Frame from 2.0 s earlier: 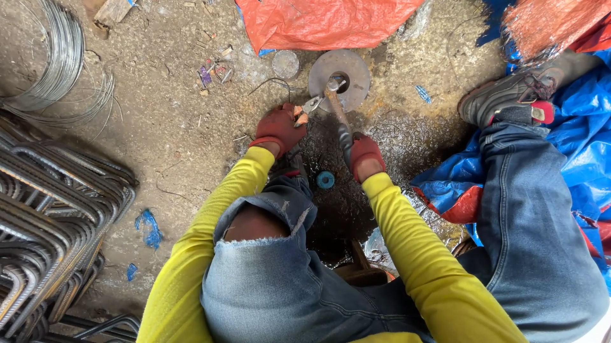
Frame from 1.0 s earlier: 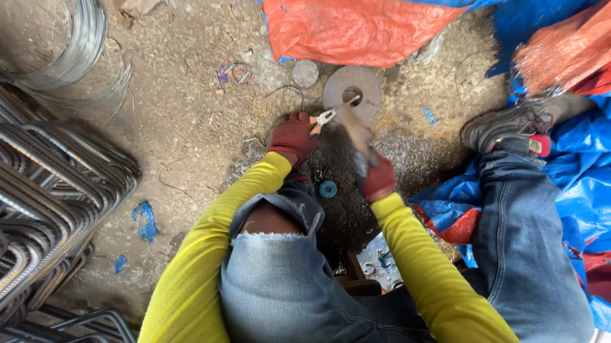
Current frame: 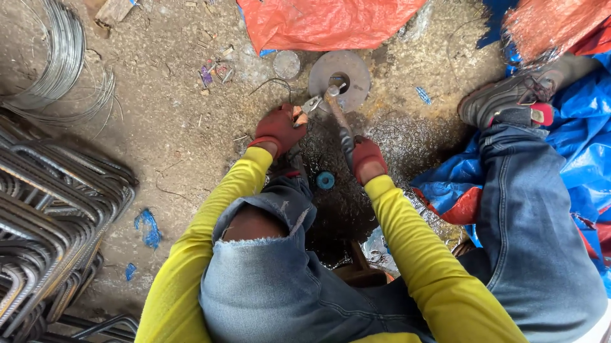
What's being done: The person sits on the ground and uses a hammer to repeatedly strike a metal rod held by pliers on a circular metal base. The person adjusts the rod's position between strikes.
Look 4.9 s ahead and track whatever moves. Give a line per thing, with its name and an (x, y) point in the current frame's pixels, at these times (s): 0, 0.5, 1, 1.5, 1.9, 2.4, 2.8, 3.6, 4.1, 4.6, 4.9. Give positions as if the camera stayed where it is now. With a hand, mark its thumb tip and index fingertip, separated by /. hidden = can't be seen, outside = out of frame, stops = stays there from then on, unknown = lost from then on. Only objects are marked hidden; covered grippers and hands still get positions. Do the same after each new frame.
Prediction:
hammer with rebar handle: (342, 119) (340, 120) (339, 123) (340, 123) (343, 116) (342, 116) (341, 116) (343, 118) (342, 121) (347, 82) (350, 100)
orange-handled pliers: (303, 111) (303, 112) (304, 113) (306, 113) (302, 110) (300, 110) (303, 111) (304, 113) (304, 115) (293, 114) (304, 140)
left hand: (307, 123)/(291, 116) (306, 124)/(291, 117) (304, 126)/(291, 113) (304, 127)/(291, 113) (307, 125)/(291, 117) (306, 121)/(291, 112) (308, 122)/(292, 112) (305, 125)/(290, 112) (306, 128)/(288, 115) (301, 126)/(283, 117) (310, 156)/(299, 141)
right hand: (352, 144)/(350, 140) (352, 142)/(348, 140) (348, 143)/(347, 144) (346, 148)/(347, 142) (356, 153)/(356, 149) (353, 143)/(348, 141) (354, 146)/(350, 142) (354, 141)/(349, 139) (350, 142)/(351, 146) (331, 107)/(333, 101) (331, 123)/(334, 117)

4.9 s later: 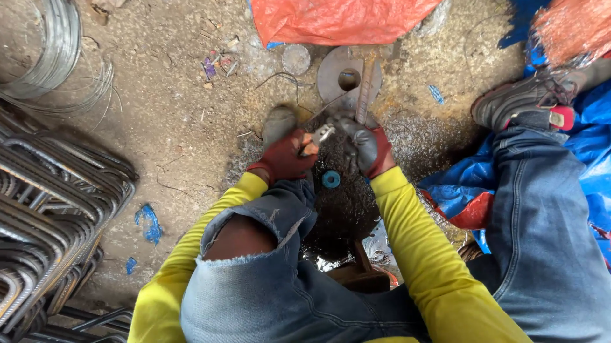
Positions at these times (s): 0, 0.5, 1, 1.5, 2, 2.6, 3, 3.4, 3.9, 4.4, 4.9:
hammer with rebar handle: (363, 100) (361, 100) (354, 99) (361, 94) (355, 67) (362, 57) (360, 57) (355, 109) (352, 119) (355, 115) (354, 108)
orange-handled pliers: (313, 141) (316, 138) (310, 135) (302, 125) (305, 130) (306, 113) (308, 125) (304, 108) (305, 109) stops
thin metal rod: (327, 105) (327, 105) (327, 105) (327, 105) (326, 105) (333, 96) (331, 98) (318, 89) (320, 92) (324, 88) (321, 86)
left hand: (319, 158)/(307, 141) (318, 152)/(307, 126) (314, 152)/(301, 126) (309, 142)/(301, 126) (306, 144)/(298, 125) (309, 126)/(297, 117) (311, 139)/(301, 133) (294, 118)/(292, 100) (296, 112)/(296, 103) (294, 115)/(296, 105) (295, 117)/(295, 106)
right hand: (341, 124)/(345, 117) (339, 126)/(338, 118) (328, 124)/(328, 118) (332, 118)/(337, 111) (348, 90)/(351, 79) (353, 86)/(360, 77) (348, 86)/(357, 77) (354, 128)/(350, 129) (347, 132)/(355, 139) (351, 130)/(357, 136) (352, 124)/(357, 131)

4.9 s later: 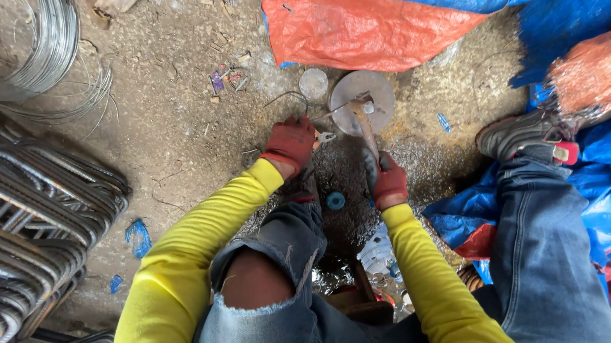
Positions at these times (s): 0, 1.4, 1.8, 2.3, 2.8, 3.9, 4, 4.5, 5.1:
hammer with rebar handle: (368, 136) (385, 138) (386, 142) (384, 143) (372, 131) (371, 128) (373, 127) (372, 129) (367, 127)
orange-handled pliers: (317, 139) (329, 134) (350, 143) (348, 143) (332, 135) (338, 137) (340, 143) (281, 126) (263, 119)
thin metal rod: (334, 111) (331, 97) (335, 98) (341, 102) (341, 103) (342, 103) (341, 114) (339, 120) (339, 120)
left hand: (307, 142)/(307, 130) (333, 151)/(320, 142) (353, 157)/(342, 145) (354, 159)/(340, 149) (341, 149)/(338, 145) (347, 152)/(338, 146) (345, 157)/(335, 148) (289, 132)/(279, 124) (273, 129)/(254, 115)
right hand: (367, 153)/(370, 159) (383, 157)/(377, 156) (379, 155)/(377, 168) (380, 156)/(376, 169) (369, 144)/(371, 151) (371, 141)/(372, 147) (373, 142)/(374, 150) (365, 144)/(367, 151) (366, 143)/(367, 151)

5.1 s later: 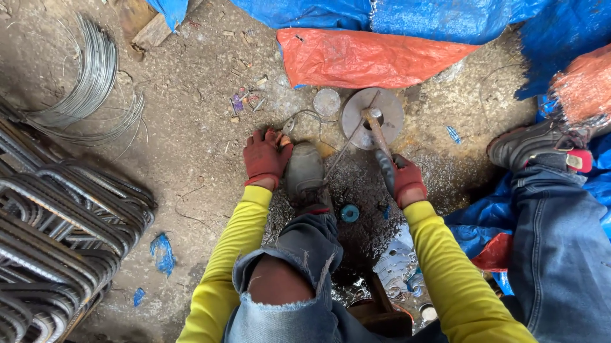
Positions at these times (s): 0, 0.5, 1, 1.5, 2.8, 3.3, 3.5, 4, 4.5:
hammer with rebar handle: (380, 141) (379, 142) (398, 146) (370, 145) (378, 142) (373, 136) (376, 137) (378, 131) (362, 150)
thin metal rod: (350, 137) (350, 137) (356, 135) (350, 129) (354, 126) (350, 128) (351, 127) (352, 125) (351, 121)
left hand: (291, 145)/(272, 133) (345, 163)/(333, 142) (349, 151)/(351, 152) (338, 148)/(342, 146) (351, 157)/(344, 151) (352, 157)/(342, 159) (351, 155)/(343, 157) (349, 155)/(343, 156) (342, 147)/(344, 147)
right hand: (379, 156)/(380, 163) (382, 155)/(381, 162) (391, 162)/(385, 170) (369, 155)/(370, 164) (373, 157)/(373, 163) (372, 151)/(376, 157) (371, 153)/(375, 160) (379, 146)/(376, 150) (362, 164)/(369, 170)

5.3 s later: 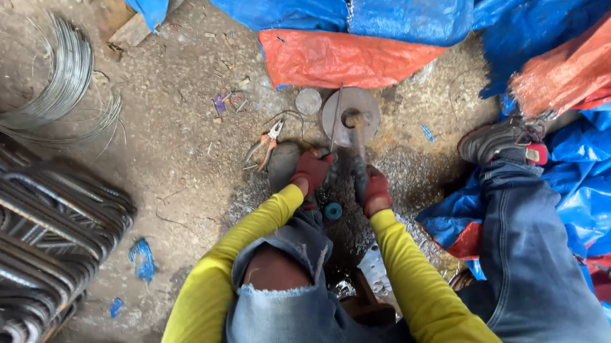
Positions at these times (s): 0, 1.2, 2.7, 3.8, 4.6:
thin metal rod: (335, 122) (335, 123) (326, 127) stops
left hand: (335, 152)/(324, 152) (321, 146)/(323, 143) (318, 157)/(314, 155) (311, 153)/(305, 151) (311, 152)/(305, 149)
right hand: (356, 172)/(358, 175) (351, 168)/(355, 175) (359, 174)/(357, 177) (353, 159)/(356, 166) (348, 153)/(351, 157)

